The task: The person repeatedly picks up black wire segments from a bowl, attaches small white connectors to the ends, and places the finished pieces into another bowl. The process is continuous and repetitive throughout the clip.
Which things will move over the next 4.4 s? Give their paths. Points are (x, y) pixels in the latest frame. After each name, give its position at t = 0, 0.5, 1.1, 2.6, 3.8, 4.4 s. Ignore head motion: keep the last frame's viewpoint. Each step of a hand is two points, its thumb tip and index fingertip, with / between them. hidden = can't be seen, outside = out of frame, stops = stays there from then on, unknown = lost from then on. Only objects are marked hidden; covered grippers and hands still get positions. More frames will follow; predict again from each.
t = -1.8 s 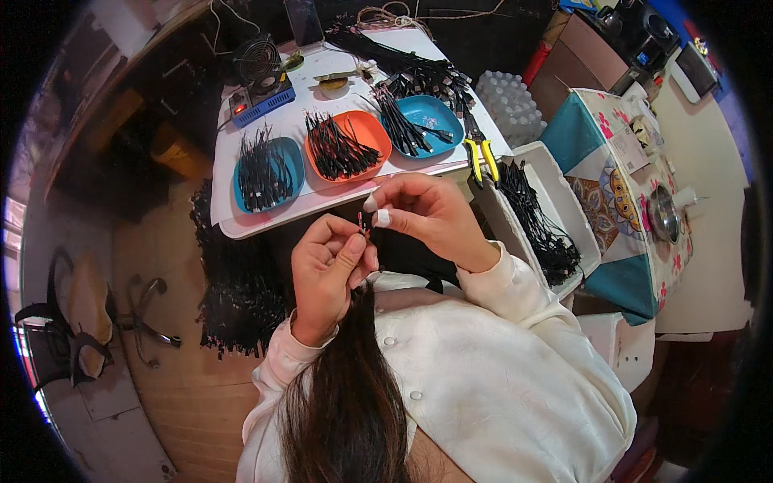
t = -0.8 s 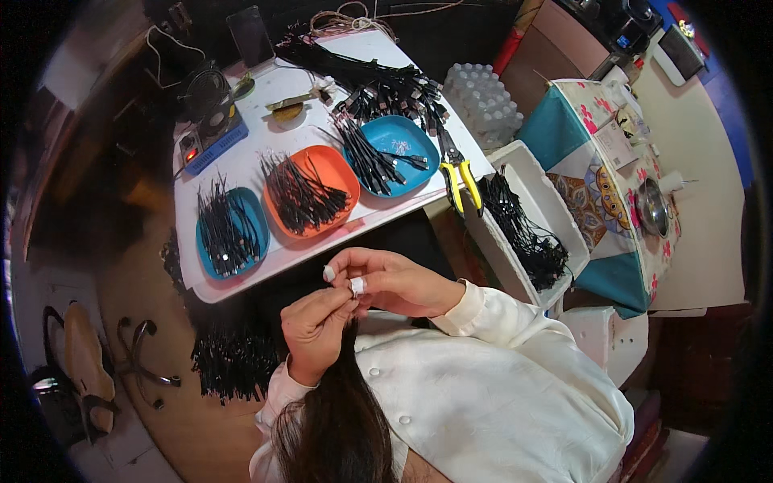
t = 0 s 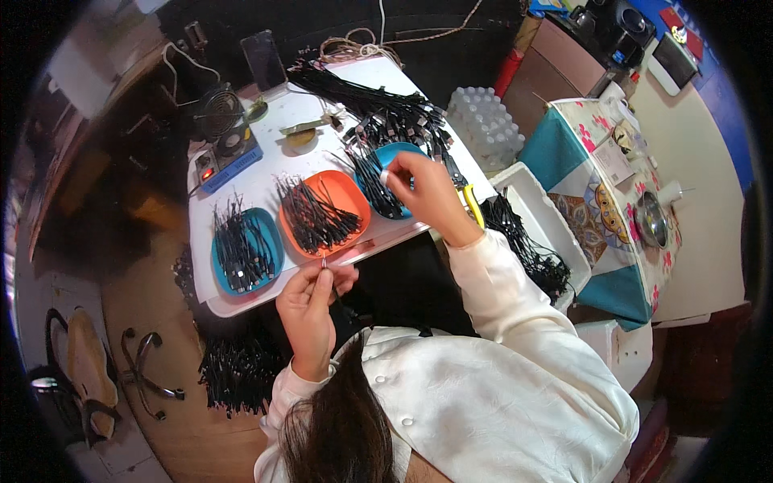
bunch of black cables with stripped ends: (326, 270) (346, 278) (360, 292) (282, 220) (361, 289) (378, 299)
left hand: (323, 270)/(330, 264) (344, 280)/(350, 263) (357, 297)/(366, 286) (249, 186)/(270, 184) (359, 299)/(368, 283) (375, 308)/(386, 293)
right hand: (384, 176)/(392, 175) (370, 306)/(370, 291) (371, 285)/(365, 284) (360, 320)/(362, 309) (388, 280)/(374, 275) (387, 289)/(376, 291)

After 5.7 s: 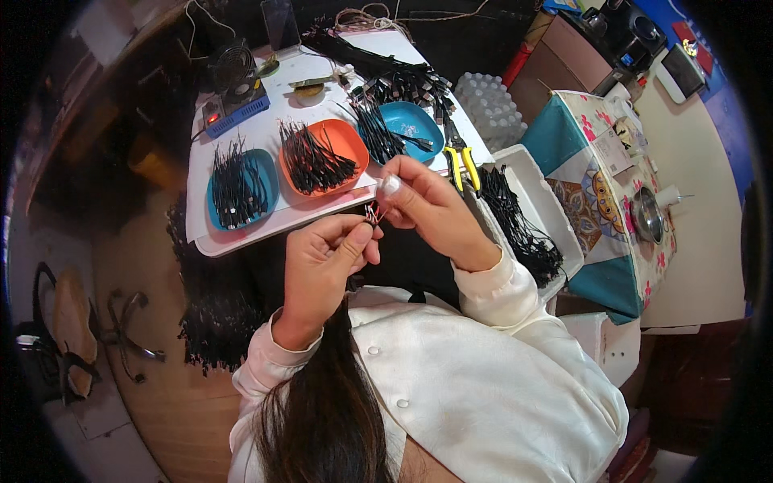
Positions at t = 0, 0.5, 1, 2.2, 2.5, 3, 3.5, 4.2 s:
bunch of black cables with stripped ends: (371, 220) (367, 235) (380, 256) (379, 270) (379, 278) (370, 281) (388, 282) (377, 284)
left hand: (367, 229)/(378, 230) (365, 240)/(373, 244) (375, 260)/(382, 269) (369, 285)/(371, 270) (372, 284)/(377, 276) (362, 290)/(368, 281) (367, 288)/(380, 280) (370, 289)/(375, 286)
right hand: (386, 180)/(378, 184) (427, 161)/(430, 165) (400, 256)/(393, 241) (392, 266)/(388, 267) (396, 275)/(388, 267) (403, 280)/(392, 262) (392, 280)/(391, 288) (391, 288)/(390, 278)

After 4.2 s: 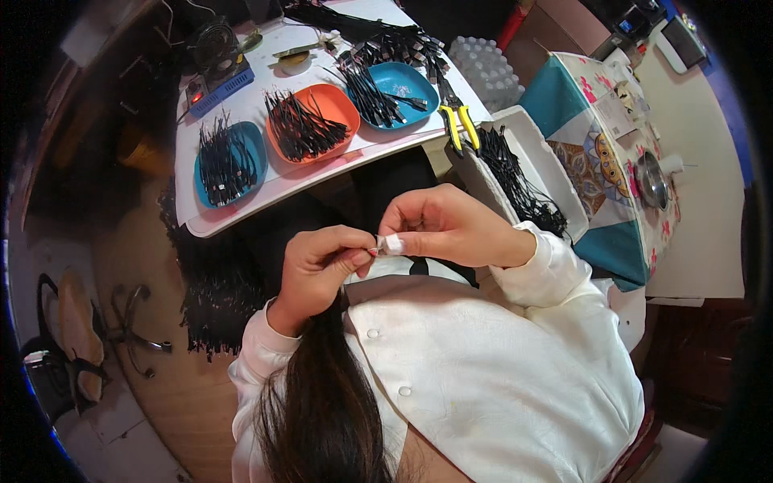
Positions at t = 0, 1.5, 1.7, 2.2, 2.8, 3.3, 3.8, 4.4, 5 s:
bunch of black cables with stripped ends: (374, 250) (254, 110) (256, 120) (250, 117) (226, 129) (183, 142) (182, 147) (182, 142) (555, 123)
left hand: (367, 255)/(372, 252) (267, 73)/(268, 75) (277, 69)/(275, 70) (276, 80)/(273, 80) (263, 80)/(259, 82) (207, 83)/(204, 84) (210, 86)/(204, 87) (213, 74)/(208, 77) (466, 85)/(482, 68)
right hand: (389, 253)/(388, 243) (362, 119)/(348, 97) (352, 140)/(341, 131) (350, 142)/(340, 135) (354, 139)/(345, 133) (339, 164)/(326, 154) (342, 166)/(332, 158) (358, 159)/(352, 154) (555, 121)/(528, 131)

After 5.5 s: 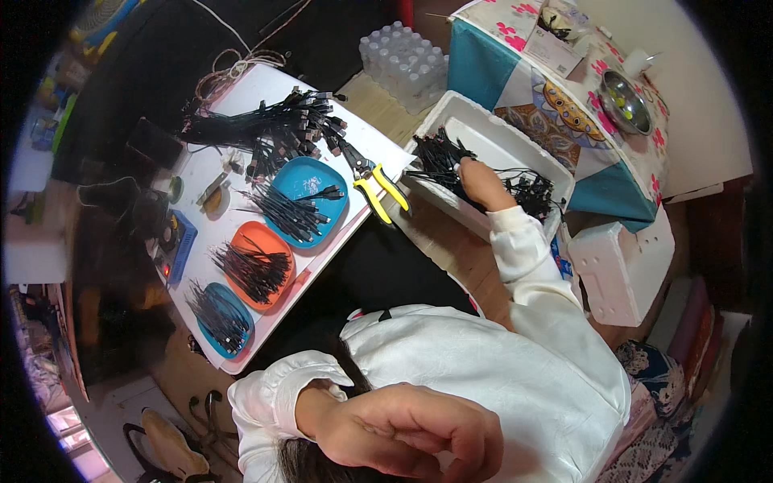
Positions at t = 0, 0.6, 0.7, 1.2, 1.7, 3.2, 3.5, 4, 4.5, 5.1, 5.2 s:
bunch of black cables with stripped ends: hidden hidden hidden hidden hidden (233, 324) (229, 319) (230, 327) (238, 338) (266, 322) (261, 307)
left hand: (433, 469)/outside (360, 468)/outside (335, 472)/outside (207, 313)/(204, 313) (228, 291)/(226, 298) (220, 324)/(222, 313) (229, 326)/(227, 317) (228, 333)/(232, 321) (230, 340)/(244, 339) (268, 327)/(265, 317) (259, 316)/(263, 307)
right hand: (458, 170)/(464, 173) (435, 178)/(442, 166) (437, 179)/(446, 166) (339, 211)/(338, 206) (264, 259)/(268, 252) (250, 328)/(244, 316) (236, 313)/(230, 304) (226, 319)/(224, 318) (234, 328)/(230, 325) (262, 314)/(248, 315) (270, 278)/(263, 275)

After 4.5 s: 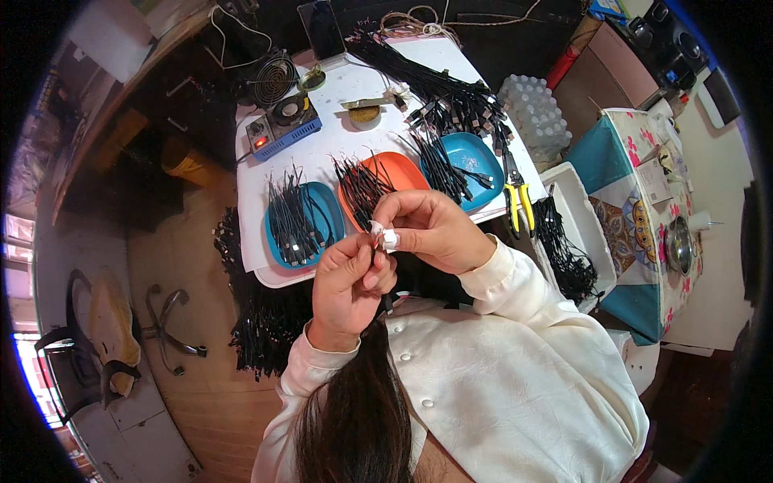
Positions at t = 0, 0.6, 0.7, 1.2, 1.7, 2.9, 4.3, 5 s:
bunch of black cables with stripped ends: (376, 246) (396, 249) (391, 232) (389, 239) (403, 219) (416, 222) (364, 147) (441, 300)
left hand: (360, 244)/(377, 252) (395, 255)/(396, 243) (385, 240)/(391, 234) (386, 218)/(395, 217) (397, 190)/(406, 183) (413, 230)/(423, 228) (347, 112)/(368, 123) (434, 288)/(440, 273)
right hand: (387, 234)/(376, 229) (400, 239)/(380, 232) (413, 212)/(402, 206) (444, 156)/(449, 159) (418, 218)/(430, 207) (419, 209)/(411, 210) (422, 266)/(424, 255) (469, 286)/(473, 280)

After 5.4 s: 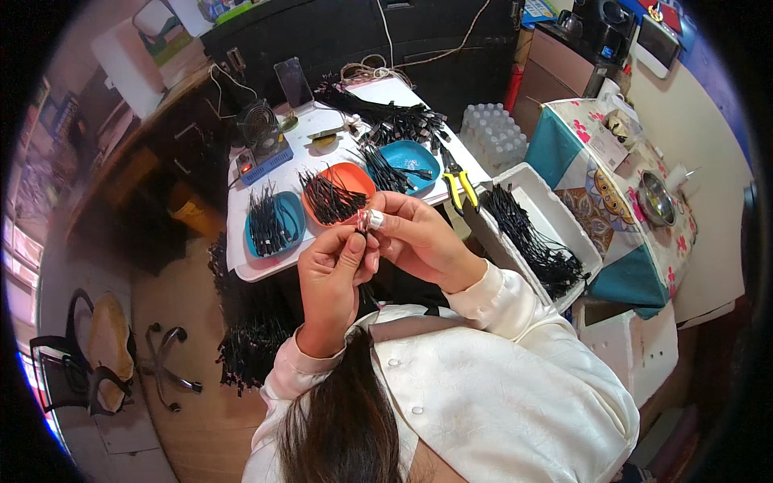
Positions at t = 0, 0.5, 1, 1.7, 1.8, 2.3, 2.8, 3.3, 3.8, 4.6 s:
bunch of black cables with stripped ends: (364, 231) (384, 254) (382, 246) (389, 265) (388, 266) (400, 261) (398, 265) (393, 270) (391, 287) (379, 284)
left hand: (356, 238)/(371, 232) (382, 260)/(393, 261) (379, 252)/(389, 259) (382, 270)/(390, 281) (382, 270)/(391, 280) (391, 279)/(394, 260) (396, 279)/(393, 269) (390, 286)/(393, 277) (385, 292)/(389, 291) (369, 284)/(379, 286)
right hand: (373, 215)/(367, 217) (385, 237)/(373, 239) (389, 227)/(397, 240) (407, 271)/(396, 250) (405, 269)/(398, 251) (409, 256)/(407, 262) (410, 273)/(411, 256) (411, 276)/(406, 260) (407, 289)/(397, 273) (399, 285)/(390, 270)

